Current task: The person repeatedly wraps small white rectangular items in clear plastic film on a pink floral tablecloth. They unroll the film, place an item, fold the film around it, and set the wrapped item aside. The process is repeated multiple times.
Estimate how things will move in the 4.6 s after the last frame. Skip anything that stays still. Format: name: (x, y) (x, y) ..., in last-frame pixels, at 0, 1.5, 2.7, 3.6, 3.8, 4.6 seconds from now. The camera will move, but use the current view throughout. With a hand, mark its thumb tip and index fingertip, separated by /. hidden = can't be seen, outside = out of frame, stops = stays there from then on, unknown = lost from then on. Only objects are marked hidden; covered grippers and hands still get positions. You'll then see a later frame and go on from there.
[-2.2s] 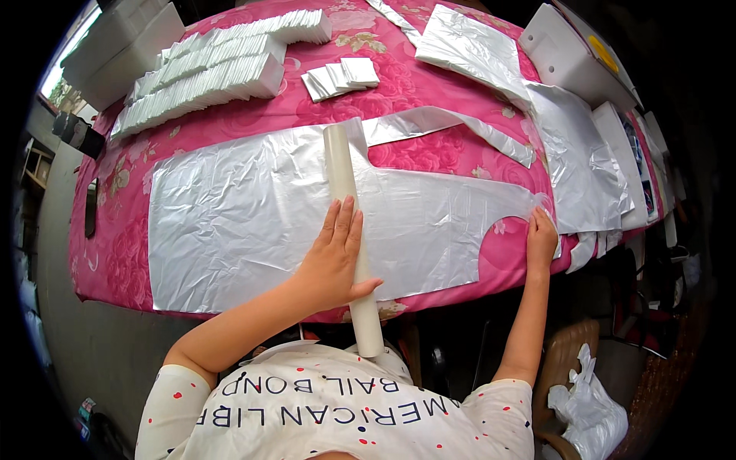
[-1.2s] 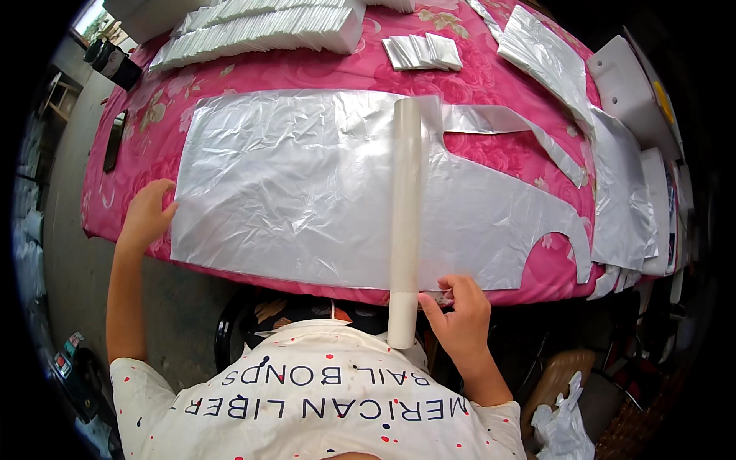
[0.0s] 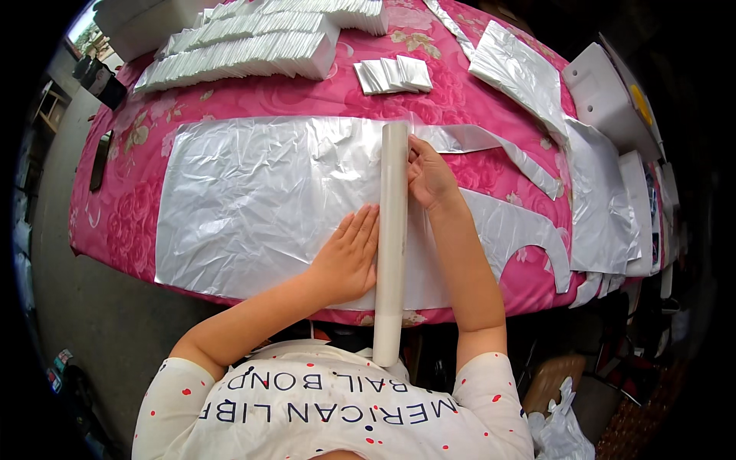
cream plastic rolling tube: (392, 242) (395, 246) (223, 229) (211, 203) (237, 206) (275, 259)
thin white plastic apron: (293, 207) (278, 209) (205, 225) (191, 185) (217, 185) (288, 235)
left hand: (376, 261)/(378, 217) (371, 217)/(374, 171) (154, 273)/(161, 264) (201, 309)/(228, 280) (230, 314)/(241, 293) (235, 314)/(260, 317)
right hand: (412, 134)/(394, 138) (330, 226)/(326, 182) (228, 226)/(215, 204) (161, 170)/(182, 156) (190, 179)/(209, 164) (348, 120)/(348, 122)

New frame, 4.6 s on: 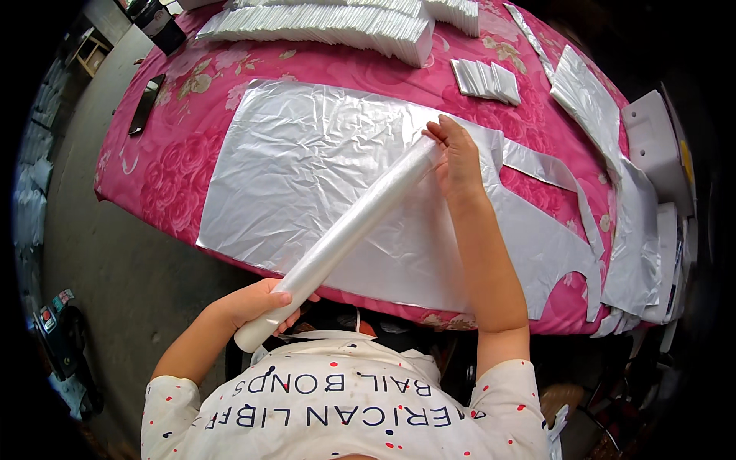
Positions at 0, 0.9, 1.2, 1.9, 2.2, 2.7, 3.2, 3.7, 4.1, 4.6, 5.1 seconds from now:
cream plastic rolling tube: (339, 242) (333, 263) (312, 296) (402, 202) (402, 202) (518, 161) (422, 225) (442, 129) stops
thin white plastic apron: (359, 219) (415, 195) (466, 193) (427, 201) (423, 202) (422, 214) (422, 215) (417, 228) (411, 256) (433, 194) (430, 192)
left hand: (294, 296)/(313, 300) (266, 333)/(288, 323) (239, 336)/(253, 319) (396, 318)/(426, 264) (396, 337)/(424, 285) (390, 329)/(429, 291) (390, 315)/(423, 299) (379, 318)/(408, 299) (385, 286)/(411, 245) (407, 225)/(402, 189) (414, 269)/(420, 218)
right hand: (445, 115)/(440, 117) (495, 131)/(492, 133) (533, 136)/(528, 138) (464, 117)/(464, 117) (459, 165)/(465, 132) (538, 219)/(546, 191) (473, 244)/(464, 216) (458, 218)/(438, 190) (428, 268)/(417, 246) (436, 223)/(437, 232) (436, 233)/(449, 202)

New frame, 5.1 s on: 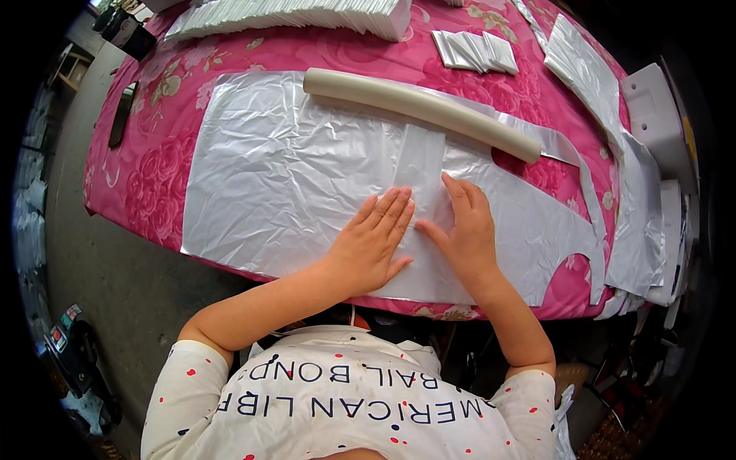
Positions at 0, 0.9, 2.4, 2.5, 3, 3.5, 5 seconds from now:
cream plastic rolling tube: (427, 107) (427, 107) (427, 107) (427, 107) (427, 107) (427, 107) (440, 206)
thin white plastic apron: (420, 176) (412, 244) (406, 192) (407, 183) (298, 293) (508, 58) (509, 58)
thin white plastic apron: (357, 184) (357, 184) (357, 184) (357, 184) (357, 184) (357, 184) (395, 177)
left hand: (406, 259)/(410, 205) (375, 262)/(408, 235) (392, 249)/(378, 187) (357, 277)/(369, 257) (298, 294)/(301, 295) (335, 283)/(342, 262) (438, 277)/(453, 226)
right hand: (427, 220)/(440, 186) (434, 249)/(423, 238) (402, 196)/(412, 154) (378, 193)/(387, 146) (308, 285)/(303, 273) (519, 53)/(520, 56) (598, 174)/(591, 170)

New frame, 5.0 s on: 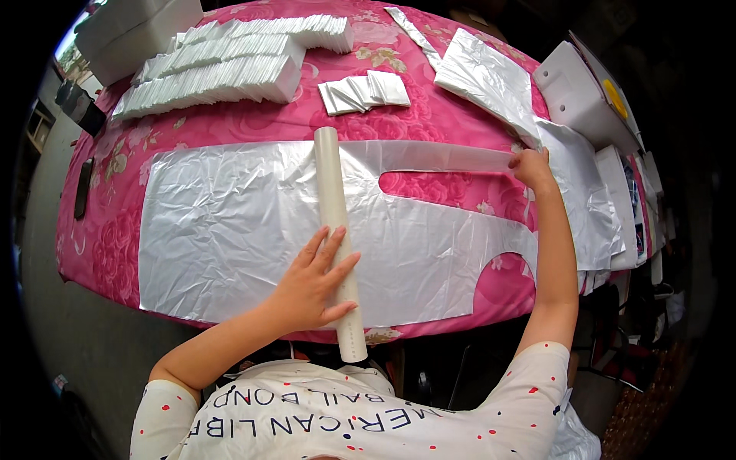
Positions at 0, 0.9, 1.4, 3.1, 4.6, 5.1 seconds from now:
cream plastic rolling tube: (338, 242) (355, 254) (359, 255) (366, 257) (348, 257) (343, 256)
thin white plastic apron: (311, 224) (322, 240) (319, 242) (264, 237) (238, 228) (253, 241)
left hand: (351, 305)/(355, 257) (377, 315)/(379, 271) (381, 312)/(387, 268) (351, 281)/(349, 237) (336, 230)/(337, 194) (289, 145)/(308, 148)
right hand: (518, 171)/(510, 169) (481, 253)/(494, 227) (513, 251)/(518, 251) (364, 230)/(377, 246) (288, 255)/(278, 222) (326, 287)/(319, 247)

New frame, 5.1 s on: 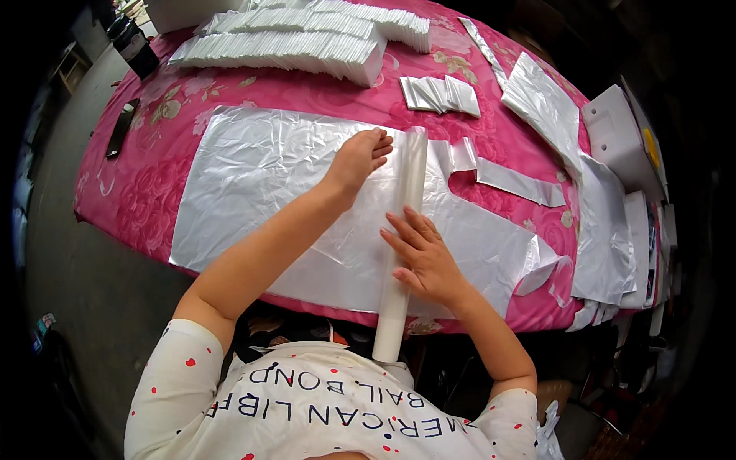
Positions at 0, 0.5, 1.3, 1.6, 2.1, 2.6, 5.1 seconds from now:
cream plastic rolling tube: (404, 244) (244, 216) (235, 204) (284, 222) (287, 265) (294, 262) (356, 223)
thin white plastic apron: (328, 213) (240, 207) (233, 176) (294, 192) (303, 239) (334, 214) (356, 207)
left hand: (371, 127)/(383, 135) (166, 244)/(184, 232) (210, 304)/(252, 267) (261, 285)/(271, 281) (252, 319)/(277, 325) (245, 344)/(265, 338) (345, 329)/(362, 276)
right hand: (384, 271)/(382, 231) (253, 241)/(241, 206) (209, 162)/(224, 145) (271, 179)/(287, 168) (362, 157)/(362, 165) (398, 137)/(399, 142) outside

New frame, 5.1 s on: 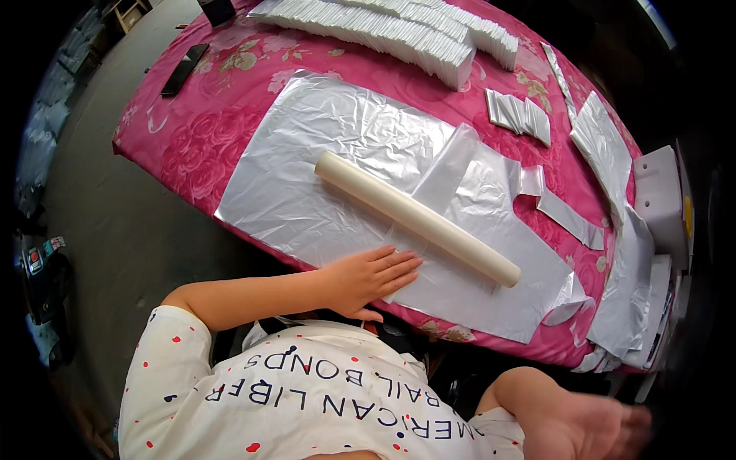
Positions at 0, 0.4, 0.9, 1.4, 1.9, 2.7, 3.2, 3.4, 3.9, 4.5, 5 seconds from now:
cream plastic rolling tube: (420, 219) (449, 202) (420, 250) (461, 151) stops
thin white plastic apron: (423, 204) (425, 203) (420, 218) (415, 230) (407, 255) (433, 194) (433, 196) (419, 248) (419, 220) (425, 215) (424, 215)
left hand: (384, 320)/(414, 272) (380, 316)/(413, 281) (372, 306)/(407, 287) (365, 306)/(392, 294) (376, 272)/(407, 235) (403, 267)/(418, 218) (397, 233)/(405, 226) (389, 270)/(404, 252) (395, 239)/(403, 195) (430, 230)/(436, 172) (430, 263)/(431, 190)

